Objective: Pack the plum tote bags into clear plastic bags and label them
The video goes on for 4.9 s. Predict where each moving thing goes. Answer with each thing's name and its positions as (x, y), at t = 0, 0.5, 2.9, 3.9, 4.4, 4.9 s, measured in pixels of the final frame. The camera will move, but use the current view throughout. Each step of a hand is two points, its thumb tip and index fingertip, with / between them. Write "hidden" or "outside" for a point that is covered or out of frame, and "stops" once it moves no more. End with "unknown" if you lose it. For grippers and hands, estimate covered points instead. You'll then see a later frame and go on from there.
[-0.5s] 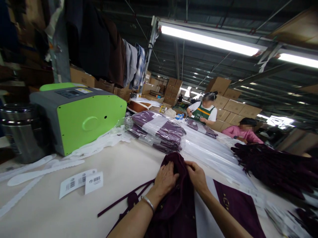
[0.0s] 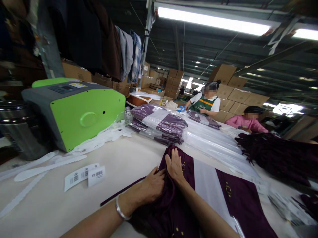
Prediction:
plum tote bag with white paper band: (211, 198) (208, 200) (196, 208) (207, 196) (200, 202) (194, 201)
left hand: (165, 186)/(170, 182) (165, 196)/(158, 197) (171, 179)/(170, 178) (237, 181)/(225, 182) (243, 183)/(230, 180) (248, 184)/(232, 174)
right hand: (167, 157)/(172, 151) (159, 156)/(170, 150) (300, 212)/(297, 216) outside (253, 218)/(248, 211) outside/(251, 231)

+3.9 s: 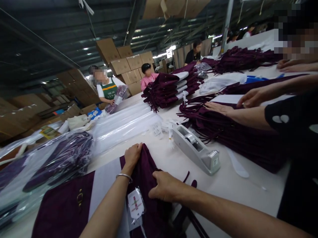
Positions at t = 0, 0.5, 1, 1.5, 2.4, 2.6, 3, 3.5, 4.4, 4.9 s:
plum tote bag with white paper band: (107, 205) (113, 214) (126, 204) (138, 197) (149, 194) (149, 193) (141, 191) (139, 195) (140, 192) (140, 192)
left hand: (142, 144)/(141, 150) (144, 142)/(141, 146) (145, 140)/(138, 141) (69, 215)/(64, 202) (65, 216)/(59, 202) (79, 198)/(73, 190) (76, 202)/(86, 190) (63, 188)/(68, 200) (98, 153)/(101, 143) (110, 142)/(111, 141)
right hand: (152, 196)/(153, 188) (143, 174)/(145, 168) (149, 188)/(150, 182) (120, 169)/(127, 149) (129, 161)/(132, 151) (125, 151)/(129, 140) (133, 153)/(138, 146) (135, 151)/(136, 150) stops

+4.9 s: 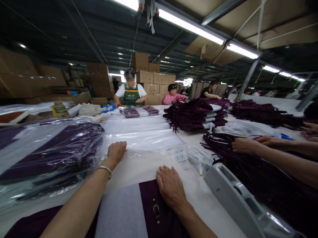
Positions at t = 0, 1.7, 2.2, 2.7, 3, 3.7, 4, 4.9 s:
clear plastic bag: (139, 142) hidden hidden hidden hidden outside hidden outside

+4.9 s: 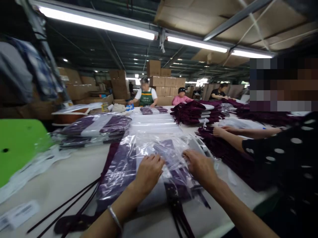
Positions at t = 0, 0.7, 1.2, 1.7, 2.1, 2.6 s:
clear plastic bag: (152, 165) (147, 160) (153, 154) (144, 90) (140, 119) (143, 129)
left hand: (163, 169)/(162, 165) (136, 173)/(140, 167) (102, 176)/(98, 181) (81, 102)/(92, 106) (103, 131)/(106, 131) (113, 145)/(115, 148)
right hand: (185, 157)/(183, 158) (187, 163)/(180, 163) (203, 156)/(202, 157) unknown

